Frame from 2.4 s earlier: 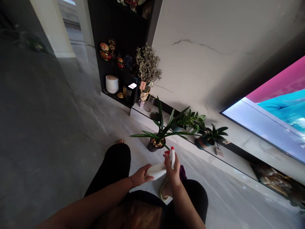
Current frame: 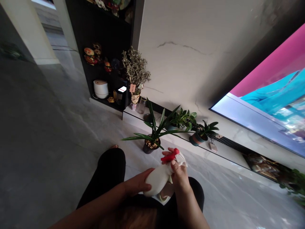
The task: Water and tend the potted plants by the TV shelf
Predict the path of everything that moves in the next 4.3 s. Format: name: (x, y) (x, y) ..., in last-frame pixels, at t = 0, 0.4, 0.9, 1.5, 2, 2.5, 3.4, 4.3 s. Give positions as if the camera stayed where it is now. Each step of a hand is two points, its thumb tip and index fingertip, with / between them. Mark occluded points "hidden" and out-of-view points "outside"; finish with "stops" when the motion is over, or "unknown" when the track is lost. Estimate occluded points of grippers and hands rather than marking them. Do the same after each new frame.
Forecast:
white spray bottle with red nozzle: (161, 176) (163, 174) (163, 174) (164, 179) (164, 179) (172, 181) stops
left hand: (151, 188)/(162, 173) (154, 187)/(161, 168) (157, 193)/(163, 169) (154, 193)/(163, 185) (153, 192)/(164, 181) (147, 171)/(147, 169) (146, 178)/(145, 175) (145, 179)/(145, 176)
right hand: (172, 159)/(167, 155) (175, 153)/(171, 159) (172, 155)/(171, 157) (171, 158)/(170, 151) (171, 162)/(170, 152) (177, 164)/(178, 151) (181, 158)/(177, 156) (178, 159)/(176, 156)

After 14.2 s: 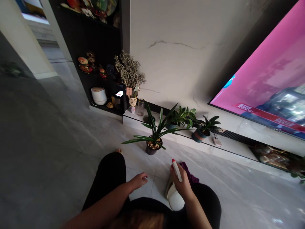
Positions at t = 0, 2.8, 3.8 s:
white spray bottle with red nozzle: (176, 192) hidden (179, 186)

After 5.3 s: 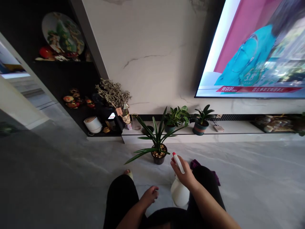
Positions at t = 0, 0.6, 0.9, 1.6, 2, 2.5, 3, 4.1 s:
white spray bottle with red nozzle: (180, 188) (179, 189) (179, 187) (177, 190) (177, 190) (176, 188) (174, 189) (169, 187)
left hand: (159, 194)/(159, 190) (160, 194)/(159, 191) (161, 194)/(160, 191) (157, 195)/(157, 192) (158, 194)/(157, 191) (158, 194)/(158, 191) (159, 194)/(158, 191) (123, 180)/(123, 173)
right hand: (172, 162)/(171, 163) (169, 162)/(171, 165) (169, 163)/(169, 166) (166, 164)/(167, 166) (165, 165)/(166, 167) (165, 165)/(166, 167) (162, 168)/(162, 169) (161, 168)/(161, 168)

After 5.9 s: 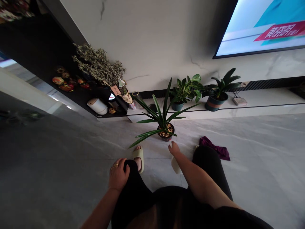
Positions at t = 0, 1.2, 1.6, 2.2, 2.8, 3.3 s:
white spray bottle with red nozzle: hidden (175, 159) hidden hidden (192, 140) hidden

